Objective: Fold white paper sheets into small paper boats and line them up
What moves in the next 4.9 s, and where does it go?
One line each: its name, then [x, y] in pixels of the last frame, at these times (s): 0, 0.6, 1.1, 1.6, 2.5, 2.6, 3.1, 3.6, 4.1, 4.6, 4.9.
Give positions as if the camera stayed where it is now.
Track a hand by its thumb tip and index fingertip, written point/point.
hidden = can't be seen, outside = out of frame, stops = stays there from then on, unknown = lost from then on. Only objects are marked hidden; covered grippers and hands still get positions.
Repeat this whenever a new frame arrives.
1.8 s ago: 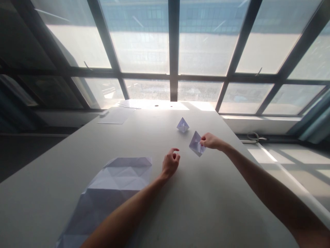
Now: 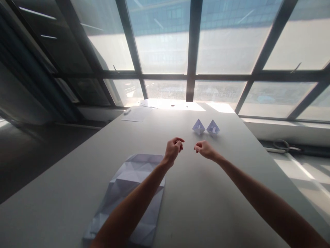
creased white paper sheet: [132, 189] [145, 192] [159, 176] [202, 173] [205, 169] stops
left hand: [181, 144]/[184, 142] [156, 154]/[160, 153] [152, 152]/[156, 150] [159, 150]/[162, 150] unknown
right hand: [195, 147]/[196, 152] [165, 159]/[165, 160] [178, 147]/[180, 147] [216, 148]/[217, 148] [205, 159]/[206, 149] [206, 158]/[207, 149] unknown

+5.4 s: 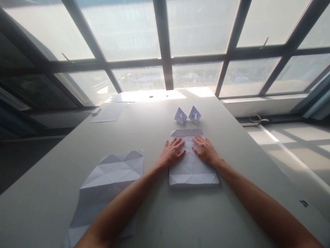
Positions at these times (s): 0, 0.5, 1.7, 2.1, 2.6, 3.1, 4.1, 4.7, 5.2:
creased white paper sheet: [191, 157] [191, 157] [184, 145] [184, 146] [184, 153] [185, 154] stops
left hand: [185, 151]/[185, 141] [183, 159]/[183, 142] [169, 138]/[169, 144] [168, 139]/[164, 129] [186, 156]/[186, 143] [185, 155]/[183, 142] [184, 153]/[183, 141] unknown
right hand: [194, 147]/[192, 138] [193, 147]/[192, 138] [196, 141]/[196, 139] [196, 142]/[197, 137] [189, 151]/[185, 139] [186, 152]/[187, 141] [190, 148]/[190, 138] [185, 152]/[185, 142] unknown

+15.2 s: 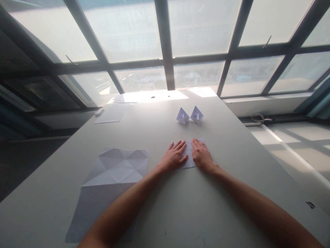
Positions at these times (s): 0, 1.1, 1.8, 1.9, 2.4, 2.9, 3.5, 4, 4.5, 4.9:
left hand: [188, 156]/[188, 144] [182, 151]/[184, 142] [186, 157]/[188, 145] [187, 158]/[189, 144] [184, 153]/[185, 150] [177, 142]/[177, 144] [185, 154]/[188, 145] stops
right hand: [194, 150]/[192, 141] [196, 147]/[195, 139] [189, 157]/[188, 142] [191, 158]/[189, 142] [192, 154]/[188, 151] [194, 144]/[194, 143] [194, 147]/[195, 136] [189, 155]/[186, 144] [192, 152]/[192, 142] [199, 148]/[199, 138]

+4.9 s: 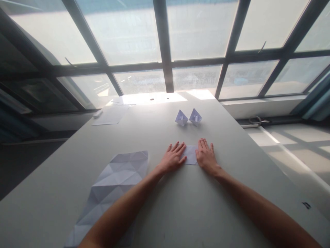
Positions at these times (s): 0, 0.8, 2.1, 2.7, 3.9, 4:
left hand: [186, 158]/[187, 146] [185, 156]/[180, 143] [185, 155]/[182, 143] [183, 155]/[182, 145] [175, 146]/[176, 143] [178, 148]/[180, 146]
right hand: [198, 150]/[198, 140] [188, 156]/[185, 147] unknown

